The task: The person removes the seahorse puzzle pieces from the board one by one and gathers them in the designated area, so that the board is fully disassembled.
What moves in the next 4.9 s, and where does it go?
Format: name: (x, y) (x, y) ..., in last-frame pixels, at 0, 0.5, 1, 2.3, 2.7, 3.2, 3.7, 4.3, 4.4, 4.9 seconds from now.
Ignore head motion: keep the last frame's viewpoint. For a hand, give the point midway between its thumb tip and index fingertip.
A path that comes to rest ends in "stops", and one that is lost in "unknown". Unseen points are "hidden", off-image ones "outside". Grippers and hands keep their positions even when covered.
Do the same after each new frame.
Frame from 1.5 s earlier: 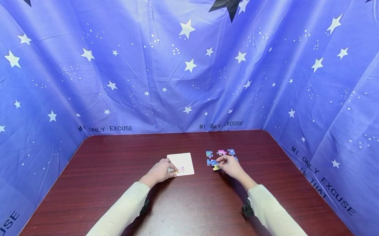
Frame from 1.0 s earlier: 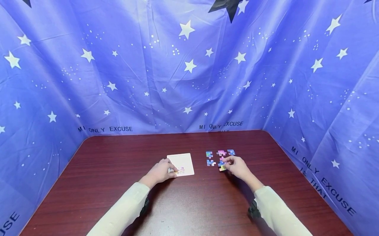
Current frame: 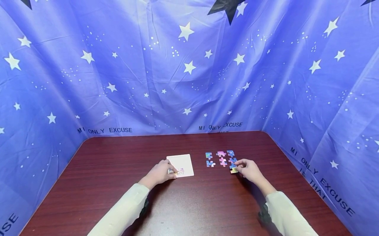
right hand: (239, 167) (242, 168) (243, 168) (239, 169) (239, 169) (239, 169) (239, 166) (218, 164) (214, 165) (198, 167)

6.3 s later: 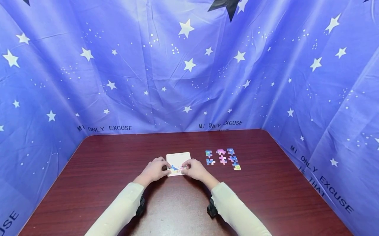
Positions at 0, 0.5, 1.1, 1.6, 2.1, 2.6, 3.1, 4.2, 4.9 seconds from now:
pink edge puzzle piece: (181, 170) (182, 169) (182, 169) (182, 168) (182, 168) (182, 168) (182, 167) (188, 168) (193, 167)
right hand: (184, 171) (184, 170) (184, 170) (184, 170) (184, 169) (184, 169) (184, 168) (192, 168) (197, 167)

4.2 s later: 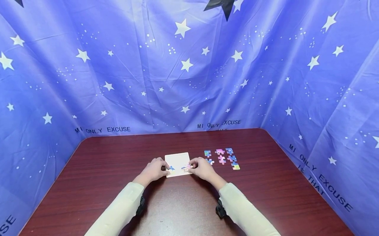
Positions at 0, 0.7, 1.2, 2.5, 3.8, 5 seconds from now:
pink edge puzzle piece: (187, 168) (191, 168) (195, 167) (208, 167) (220, 167) (224, 169)
right hand: (191, 168) (196, 168) (199, 168) (213, 167) (226, 168) (229, 169)

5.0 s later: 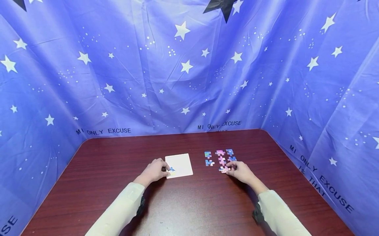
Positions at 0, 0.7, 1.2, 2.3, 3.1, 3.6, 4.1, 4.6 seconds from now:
right hand: (230, 170) (231, 170) (230, 170) (223, 168) (207, 167) (196, 167) (188, 167) (181, 170)

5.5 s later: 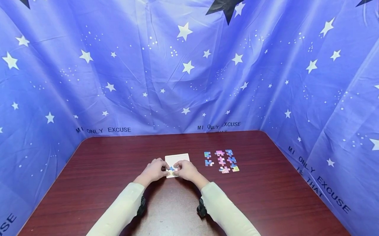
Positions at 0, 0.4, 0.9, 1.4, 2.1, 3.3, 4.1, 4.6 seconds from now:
blue and cream corner puzzle piece: (172, 171) (172, 171) (171, 170) (170, 169) (170, 169) (183, 166) (197, 168) (206, 170)
right hand: (176, 172) (175, 173) (175, 172) (176, 171) (176, 171) (187, 167) (201, 170) (211, 172)

